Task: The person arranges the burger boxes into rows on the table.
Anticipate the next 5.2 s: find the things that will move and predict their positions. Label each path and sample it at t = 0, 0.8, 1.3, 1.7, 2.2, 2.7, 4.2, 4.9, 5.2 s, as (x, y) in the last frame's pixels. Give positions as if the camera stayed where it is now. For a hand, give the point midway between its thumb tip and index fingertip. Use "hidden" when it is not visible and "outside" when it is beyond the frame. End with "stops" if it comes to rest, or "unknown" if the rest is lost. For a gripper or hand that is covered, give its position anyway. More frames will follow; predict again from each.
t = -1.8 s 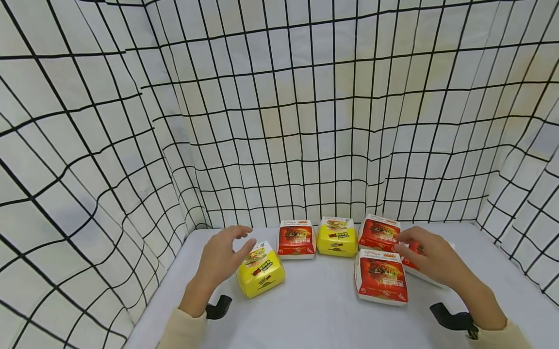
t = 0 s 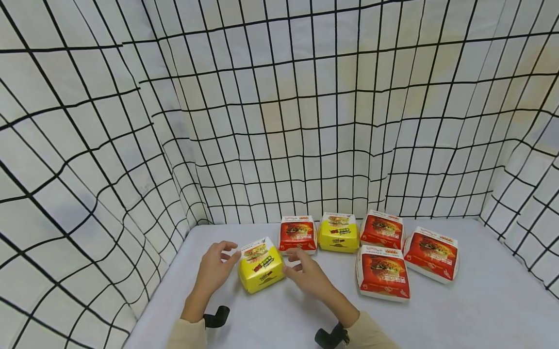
yellow and white burger box: (260, 265) (259, 270) (264, 277) (272, 279) (280, 279) stops
left hand: (229, 249) (232, 256) (238, 261) (247, 261) (255, 259) (259, 260) (256, 270) (251, 265) (249, 263)
right hand: (273, 261) (266, 267) (272, 270) (276, 265) (282, 260) (285, 257) stops

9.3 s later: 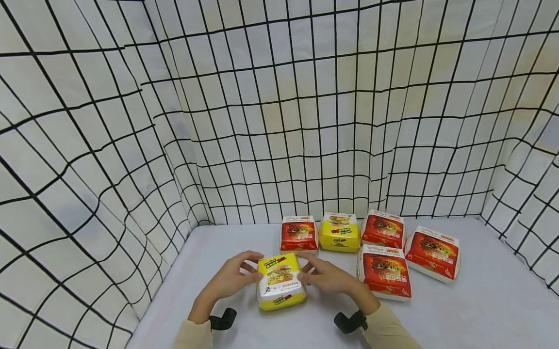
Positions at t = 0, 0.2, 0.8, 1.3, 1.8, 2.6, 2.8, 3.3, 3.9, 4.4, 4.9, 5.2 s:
left hand: (254, 265) (254, 265) (256, 265) (257, 267) (256, 267) (257, 265) (256, 265) (251, 256) (251, 242) (264, 228) (274, 233) (272, 234)
right hand: (285, 262) (285, 263) (286, 265) (287, 267) (286, 268) (287, 267) (287, 267) (290, 262) (299, 246) (296, 228) (297, 231) (295, 235)

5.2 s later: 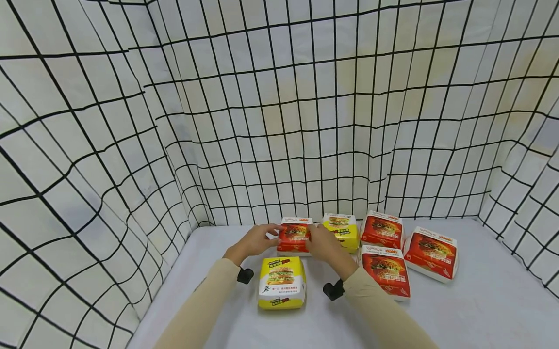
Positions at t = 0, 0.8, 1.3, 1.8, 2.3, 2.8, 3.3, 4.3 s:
small red and white burger box: (295, 237) (290, 236) (288, 236) (288, 236) stops
left hand: (273, 234) (265, 234) (267, 234) (265, 231) (260, 230) (260, 231) (265, 236) (266, 235)

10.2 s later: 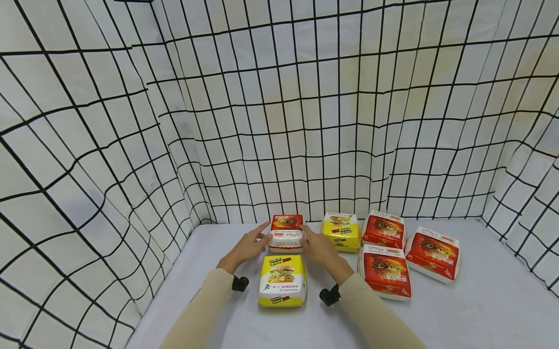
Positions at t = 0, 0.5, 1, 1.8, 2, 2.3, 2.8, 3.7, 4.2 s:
red and white burger box: (385, 272) (385, 272) (385, 272) (385, 272) (385, 272) (385, 272) (385, 273) (377, 277) (373, 277)
left hand: (262, 228) (258, 238) (256, 252) (323, 255) (338, 257) (349, 267) (356, 275) (350, 273) (348, 272)
right hand: (289, 233) (294, 243) (311, 268) (369, 243) (374, 244) (378, 246) (382, 251) (372, 258) (369, 259)

